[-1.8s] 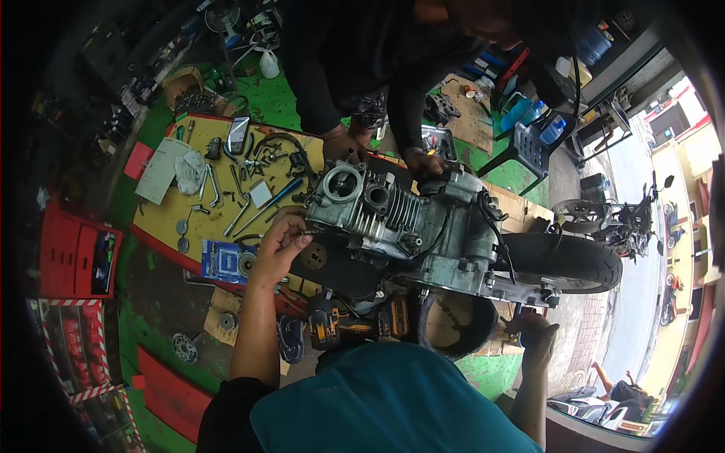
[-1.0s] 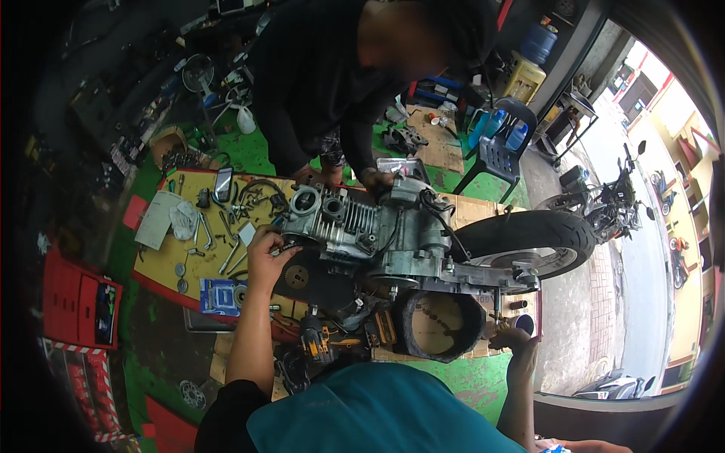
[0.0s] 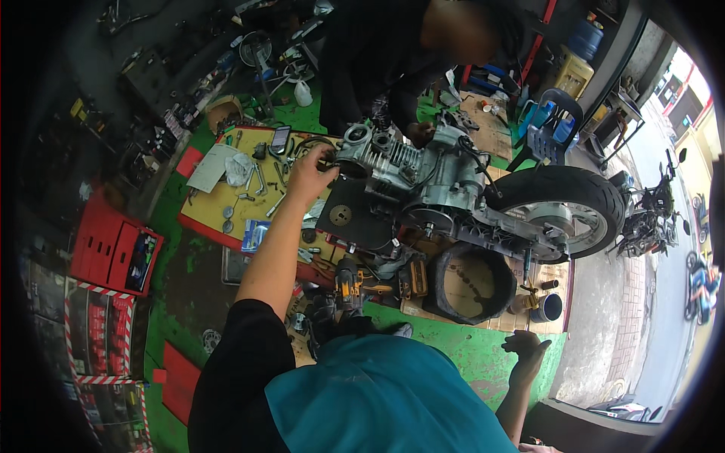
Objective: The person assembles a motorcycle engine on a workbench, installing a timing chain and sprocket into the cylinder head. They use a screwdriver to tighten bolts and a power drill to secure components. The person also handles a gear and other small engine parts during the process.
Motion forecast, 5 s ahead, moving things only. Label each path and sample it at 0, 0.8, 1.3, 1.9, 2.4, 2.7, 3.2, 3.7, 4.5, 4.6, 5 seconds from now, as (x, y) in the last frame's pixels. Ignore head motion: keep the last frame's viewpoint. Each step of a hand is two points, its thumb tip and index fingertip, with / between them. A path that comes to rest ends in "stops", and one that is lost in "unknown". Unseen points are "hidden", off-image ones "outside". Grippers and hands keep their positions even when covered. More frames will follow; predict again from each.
brown toothed cam sprocket: (341, 215) (341, 215) (341, 215) (341, 215) (341, 215) (341, 215) (341, 215) (341, 215) (345, 220) (350, 215) (352, 184)
dark metal timing chain: (331, 165) (343, 165) hidden hidden hidden hidden (343, 160) (350, 168) (346, 167) stops
left hand: (337, 170)/(329, 150) (349, 167)/(351, 131) (355, 164)/(361, 133) (350, 165)/(359, 133) (347, 161)/(353, 129) (346, 162)/(352, 131) (348, 166)/(353, 132) (350, 172)/(360, 139) (345, 170)/(341, 162) (343, 168)/(337, 162) (341, 163)/(333, 159)
right hand: (552, 341)/(516, 334) (366, 264)/(369, 258) (358, 191)/(384, 178) (352, 202)/(375, 187) (436, 342)/(451, 331) (443, 352)/(457, 344) (420, 343)/(432, 334) (315, 271)/(319, 265) (343, 222)/(359, 217) (347, 215)/(363, 210) (350, 193)/(355, 190)

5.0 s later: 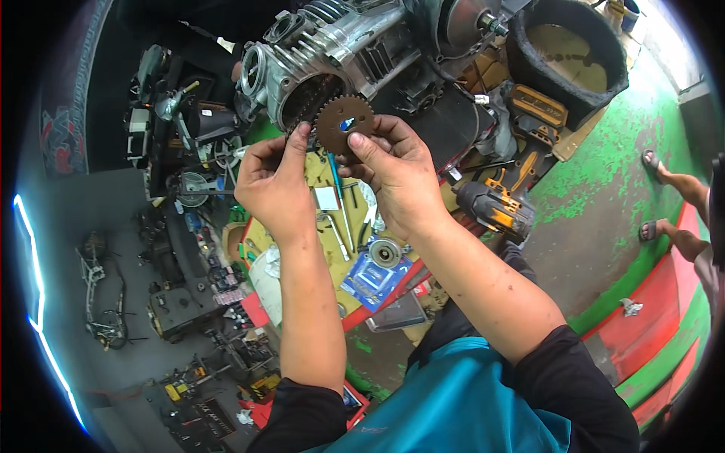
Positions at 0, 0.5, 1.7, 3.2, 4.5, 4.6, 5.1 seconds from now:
brown toothed cam sprocket: (344, 125) (330, 114) (325, 116) (313, 97) stops
dark metal timing chain: (304, 120) (294, 114) (294, 116) (316, 134) (322, 133) stops
left hand: (299, 128)/(288, 141) (289, 130)/(280, 139) (291, 133)/(281, 139) (305, 120)/(319, 133) (308, 128)/(311, 139) (309, 135)/(303, 137) (308, 131)/(312, 102)
right hand: (357, 133)/(359, 124) (347, 115)/(349, 108) (341, 122)/(349, 113) (330, 113)/(341, 105) (335, 113)/(319, 125) (337, 113)/(319, 124) (331, 115)/(314, 120)

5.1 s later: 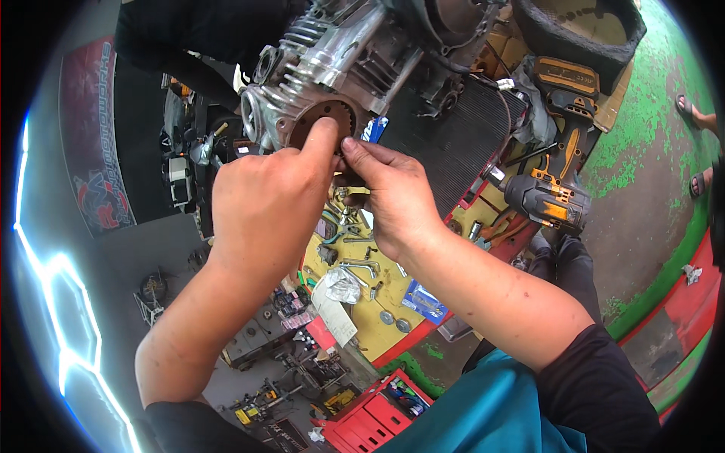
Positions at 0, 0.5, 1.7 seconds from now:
left hand: (326, 162)/(321, 132) (319, 153)/(306, 142) (312, 144)/(301, 139)
right hand: (348, 140)/(333, 147) (344, 139)/(332, 149) (361, 146)/(358, 122)

